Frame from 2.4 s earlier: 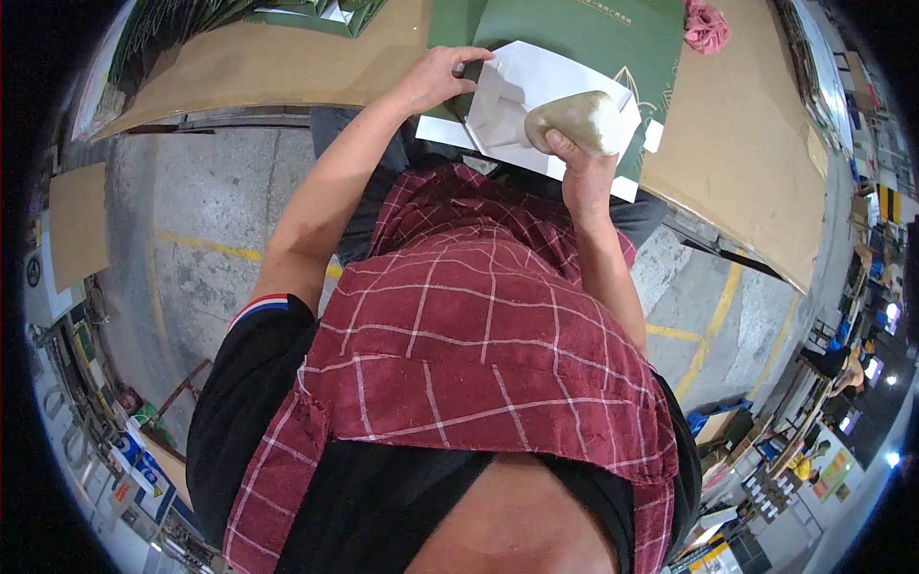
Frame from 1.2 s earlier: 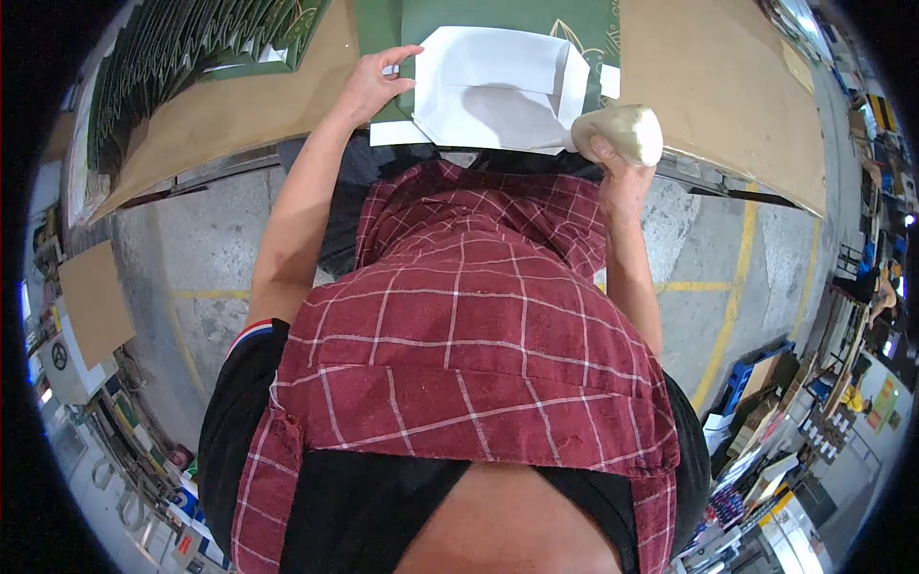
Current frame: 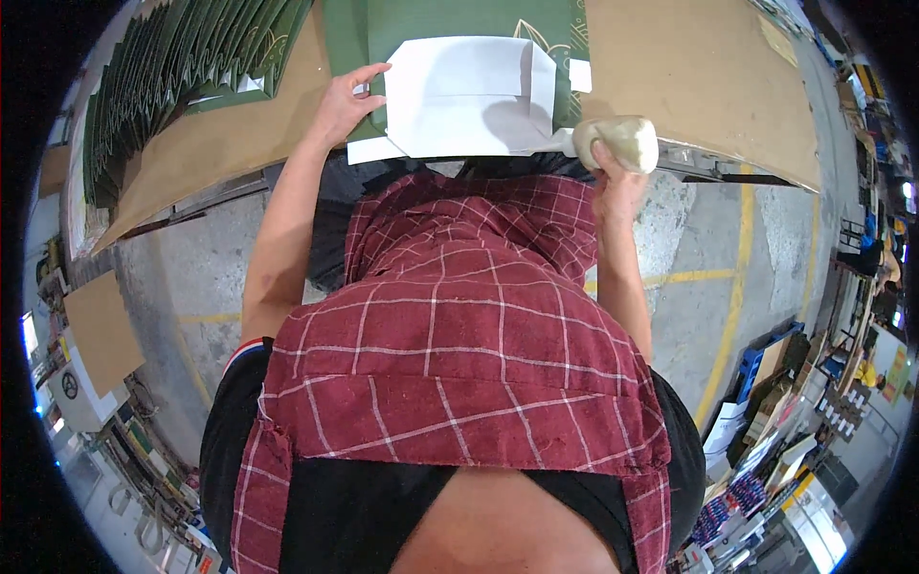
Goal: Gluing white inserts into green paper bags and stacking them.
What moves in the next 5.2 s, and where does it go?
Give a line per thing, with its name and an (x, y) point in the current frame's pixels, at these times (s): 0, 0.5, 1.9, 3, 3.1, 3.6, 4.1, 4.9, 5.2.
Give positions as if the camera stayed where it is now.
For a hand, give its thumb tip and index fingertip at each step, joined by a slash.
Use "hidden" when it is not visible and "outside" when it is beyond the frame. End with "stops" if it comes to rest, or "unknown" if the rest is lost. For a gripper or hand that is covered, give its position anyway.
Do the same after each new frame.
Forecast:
glue squeeze bottle: (615, 143) (647, 87) (674, 108) stops
green paper bag: (471, 52) (466, 51) (467, 48) (472, 56) (469, 56) (473, 46) (472, 25) outside outside
left hand: (382, 100)/(390, 66) (383, 101)/(391, 68) (383, 102)/(378, 62) (401, 144)/(400, 99) (403, 130)/(402, 97) (464, 100)/(468, 70) (481, 85)/(484, 41) (359, 22)/(324, 12) (382, 10)/outside
right hand: (598, 142)/(619, 128) (634, 79)/(650, 72) (613, 87)/(639, 57) (550, 153)/(552, 102) (551, 150)/(553, 103) (528, 96)/(547, 94) (528, 82)/(556, 54) (576, 74)/(593, 49) (575, 60)/(593, 36)

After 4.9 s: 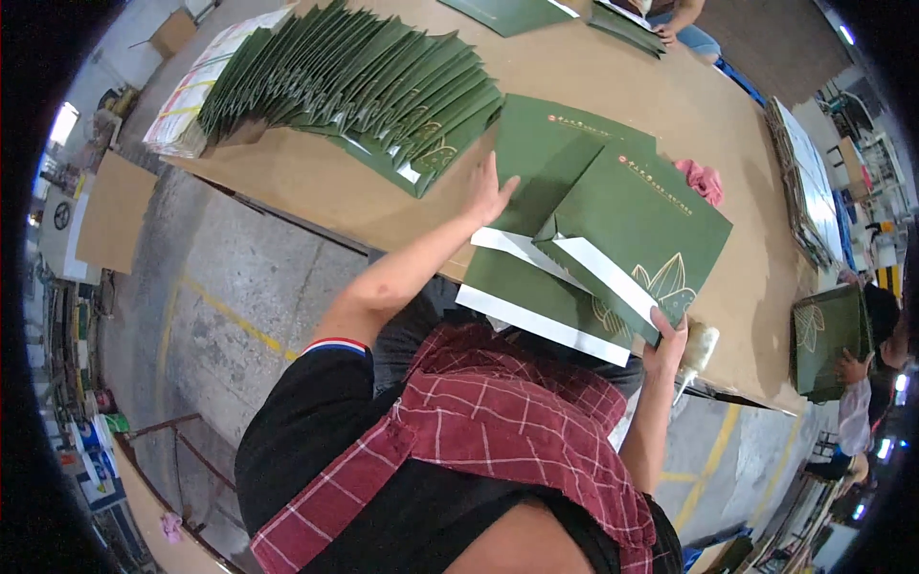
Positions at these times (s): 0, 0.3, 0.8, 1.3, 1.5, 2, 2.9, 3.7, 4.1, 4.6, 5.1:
green paper bag: (638, 234) (632, 227) (514, 159) (485, 146) stops
green paper bag: (553, 158) (553, 158) (553, 158) (553, 158) (613, 194) (629, 221) (608, 284) (624, 312) (585, 299) (593, 283) (578, 272)
left hand: (517, 179)/(495, 149) (537, 180)/(529, 147) (459, 128)/(473, 117) (510, 205)/(513, 174) (564, 291)/(565, 245) (537, 297)/(540, 252) (537, 303)/(543, 255) (521, 296)/(545, 266) (528, 301)/(544, 274) (521, 312)/(549, 291) (524, 311)/(549, 292)
right hand: (650, 313)/(668, 293) (657, 309)/(674, 289) (532, 209)/(552, 201) (555, 151)/(553, 149) (600, 111)/(610, 111) (613, 132)/(624, 136) (628, 168)/(637, 157) (630, 170)/(641, 171) (551, 229)/(565, 223) (638, 175)/(639, 172) (621, 166)/(616, 166)

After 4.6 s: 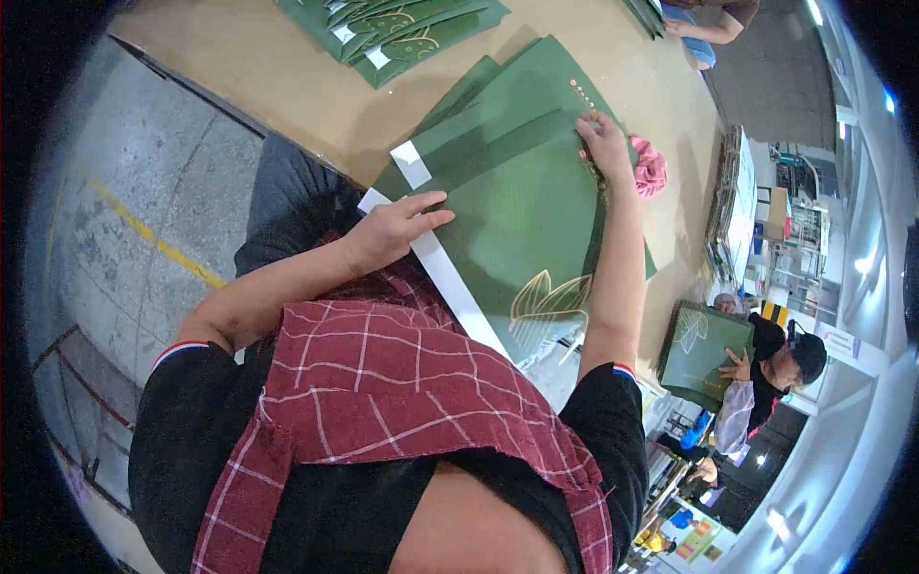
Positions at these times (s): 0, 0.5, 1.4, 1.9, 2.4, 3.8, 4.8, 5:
green paper bag: (520, 230) (512, 218) (533, 217) (535, 221) (578, 234) (567, 238) (476, 202) (483, 193)
left hand: (409, 230)/(447, 215) (412, 230)/(447, 215) (454, 192)/(441, 162) (456, 202)/(464, 168) (465, 202)/(492, 168) (441, 177)/(464, 141) (346, 201)/(384, 195) (367, 205)/(400, 179)
right hand: (583, 123)/(584, 121) (569, 108)/(562, 106) (469, 120)/(490, 130) (488, 94)/(503, 88) (492, 91)/(518, 66) (470, 279)/(508, 253) (483, 298)/(487, 275) (487, 283)/(497, 268)

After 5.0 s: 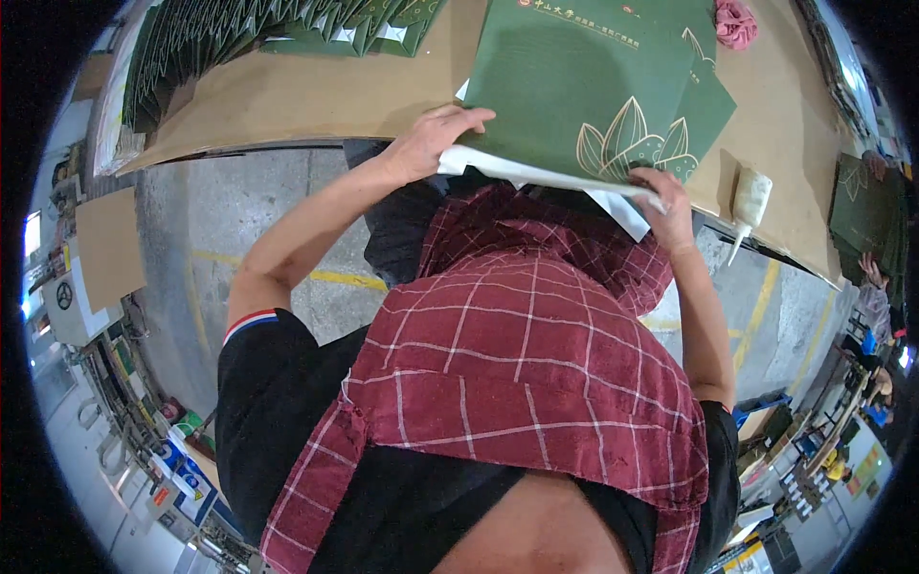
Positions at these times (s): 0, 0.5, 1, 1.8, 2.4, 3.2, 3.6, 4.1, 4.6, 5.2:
green paper bag: (574, 89) (578, 77) (599, 75) (574, 68) (609, 58) (607, 57) (606, 78) (640, 74) (620, 57) (618, 34)
left hand: (475, 153)/(493, 115) (595, 152)/(630, 124) (573, 156)/(601, 130) (524, 134)/(559, 104) (516, 131)/(509, 121) (489, 104)/(498, 80) (527, 120)/(516, 74) (540, 99)/(545, 65) (555, 90)/(544, 49) (540, 61)/(534, 25)
right hand: (634, 190)/(638, 171) (624, 158)/(638, 168) (609, 116)/(622, 88) (633, 70)/(650, 43) (555, 126)/(552, 108) (521, 125)/(528, 122) (515, 118)/(517, 108) (533, 123)/(534, 113) (675, 469)/(678, 469) (616, 375)/(613, 371)

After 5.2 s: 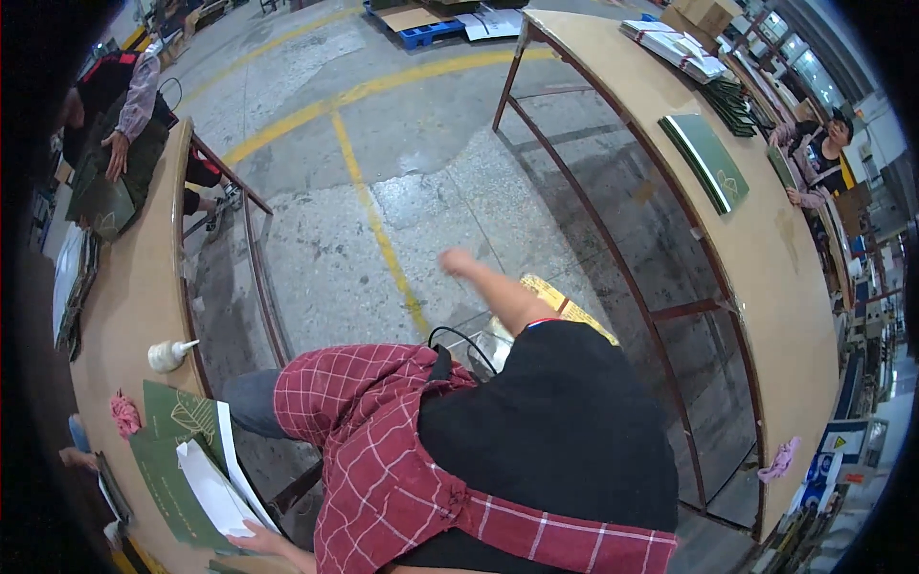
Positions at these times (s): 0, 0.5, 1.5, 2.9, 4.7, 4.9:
green paper bag: (194, 491) (204, 500) (202, 505) (241, 522) (290, 560) (275, 555)
stack of flat green paper bags: (166, 486) (166, 486) (157, 472) (183, 502) (210, 540) (203, 542)
bunch of flat green paper bags: (187, 412) (187, 412) (251, 439) hidden (158, 477) (100, 467)
left hand: (240, 522)/(226, 535) (246, 539)/(232, 545) (250, 561)/(250, 555) outside/(268, 564) outside outside
right hand: (437, 262)/(437, 265) (295, 322)/(297, 317) (165, 423)/(162, 406) (201, 466)/(205, 447) (126, 460)/(128, 442) unknown

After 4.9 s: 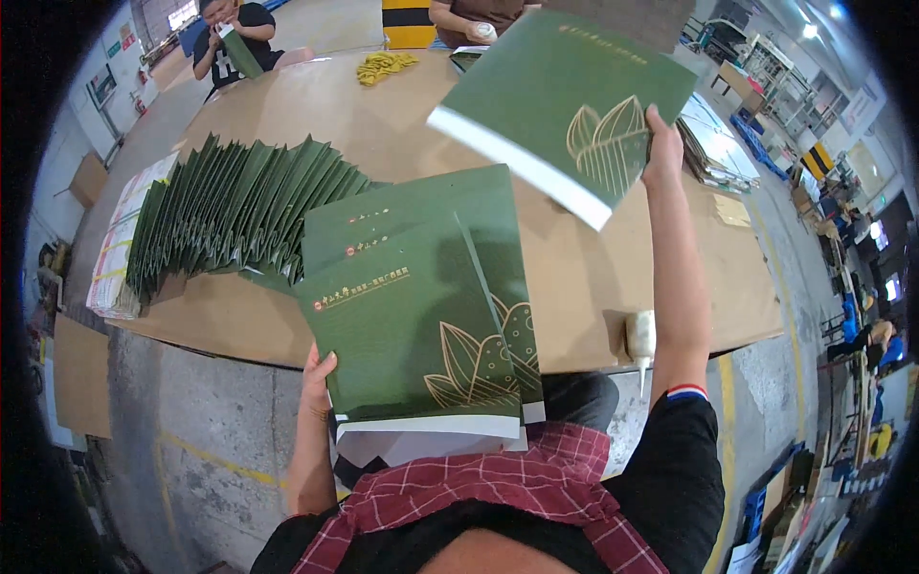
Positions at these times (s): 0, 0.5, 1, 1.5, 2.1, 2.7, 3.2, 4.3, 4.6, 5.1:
green paper bag: (405, 337) (400, 340) (401, 339) (407, 337) (405, 336) (410, 343) (412, 340) (497, 317) (501, 306) (496, 310)
stack of flat green paper bags: (428, 210) (411, 240) (411, 246) (408, 243) (405, 240) (398, 254) (394, 241) (420, 297) stops
bunch of flat green paper bags: (563, 115) (519, 140) (528, 124) (580, 90) (524, 87) (549, 134) (533, 136) stops
left hand: (334, 357)/(331, 326) (340, 360)/(331, 335) (338, 360)/(330, 339) (339, 358)/(331, 337) (340, 358)/(335, 337) (342, 367)/(337, 345) (341, 359)/(334, 338) (426, 316)/(437, 312) (439, 311)/(453, 306) (442, 377)/(445, 346)
right hand: (644, 109)/(637, 107) (568, 143)/(566, 149) (541, 131)/(542, 131) (557, 130)/(563, 123) (523, 121)/(522, 122) (504, 114)/(497, 118) (486, 152)/(485, 148) (571, 340)/(565, 325) (468, 351)/(454, 333) (478, 352)/(472, 339)

